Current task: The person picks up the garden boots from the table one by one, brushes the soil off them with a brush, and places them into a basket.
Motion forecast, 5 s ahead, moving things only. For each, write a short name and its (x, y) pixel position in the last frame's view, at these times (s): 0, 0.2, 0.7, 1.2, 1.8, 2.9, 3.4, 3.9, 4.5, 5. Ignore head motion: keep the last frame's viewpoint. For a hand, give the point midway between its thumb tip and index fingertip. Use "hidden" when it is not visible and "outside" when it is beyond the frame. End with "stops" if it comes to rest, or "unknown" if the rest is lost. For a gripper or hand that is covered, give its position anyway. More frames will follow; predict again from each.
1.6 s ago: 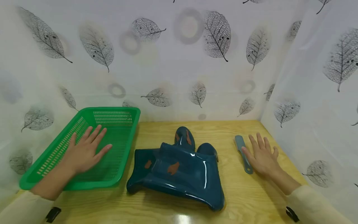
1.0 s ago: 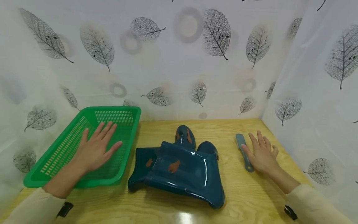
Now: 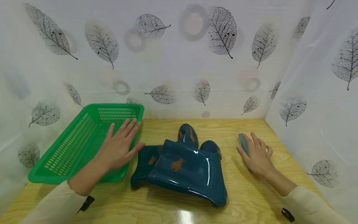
grey-blue cleaning brush: (246, 149) (246, 149) (246, 149) (246, 149) (246, 149) (246, 149) (246, 149) (243, 148) (244, 146) (238, 141)
right hand: (241, 140) (240, 141) (234, 142) (229, 144) (224, 146) (234, 145) (245, 143) (246, 145) (247, 144) (243, 143)

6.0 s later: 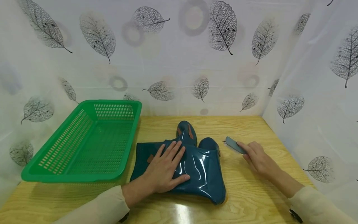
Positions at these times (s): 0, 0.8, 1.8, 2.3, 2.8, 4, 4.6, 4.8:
grey-blue cleaning brush: (240, 149) (236, 158) (238, 156) (239, 156) (244, 154) (251, 149) (243, 152) (243, 150)
right hand: (242, 150) (239, 158) (240, 158) (240, 158) (243, 158) (243, 149) (240, 159) (240, 156)

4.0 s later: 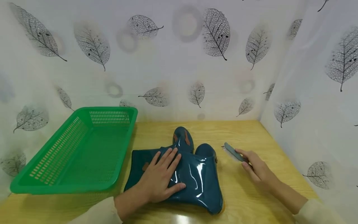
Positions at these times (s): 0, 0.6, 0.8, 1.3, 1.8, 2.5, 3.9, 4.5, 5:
grey-blue cleaning brush: (238, 156) (234, 163) (234, 161) (232, 162) (233, 159) (234, 163) (236, 168) (238, 163) (237, 162)
right hand: (239, 155) (236, 165) (237, 162) (235, 162) (235, 160) (236, 165) (238, 164) (236, 162) (235, 163)

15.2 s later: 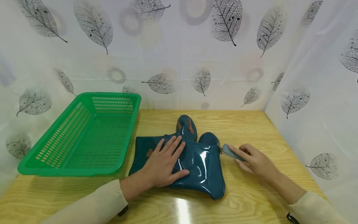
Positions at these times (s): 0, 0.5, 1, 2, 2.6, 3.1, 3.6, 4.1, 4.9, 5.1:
grey-blue cleaning brush: (237, 156) (237, 156) (234, 149) (237, 154) (235, 151) (235, 152) (236, 157) (236, 156) (243, 150) (243, 150)
right hand: (233, 154) (234, 155) (231, 145) (234, 151) (231, 148) (232, 150) (232, 154) (231, 155) (239, 145) (238, 145)

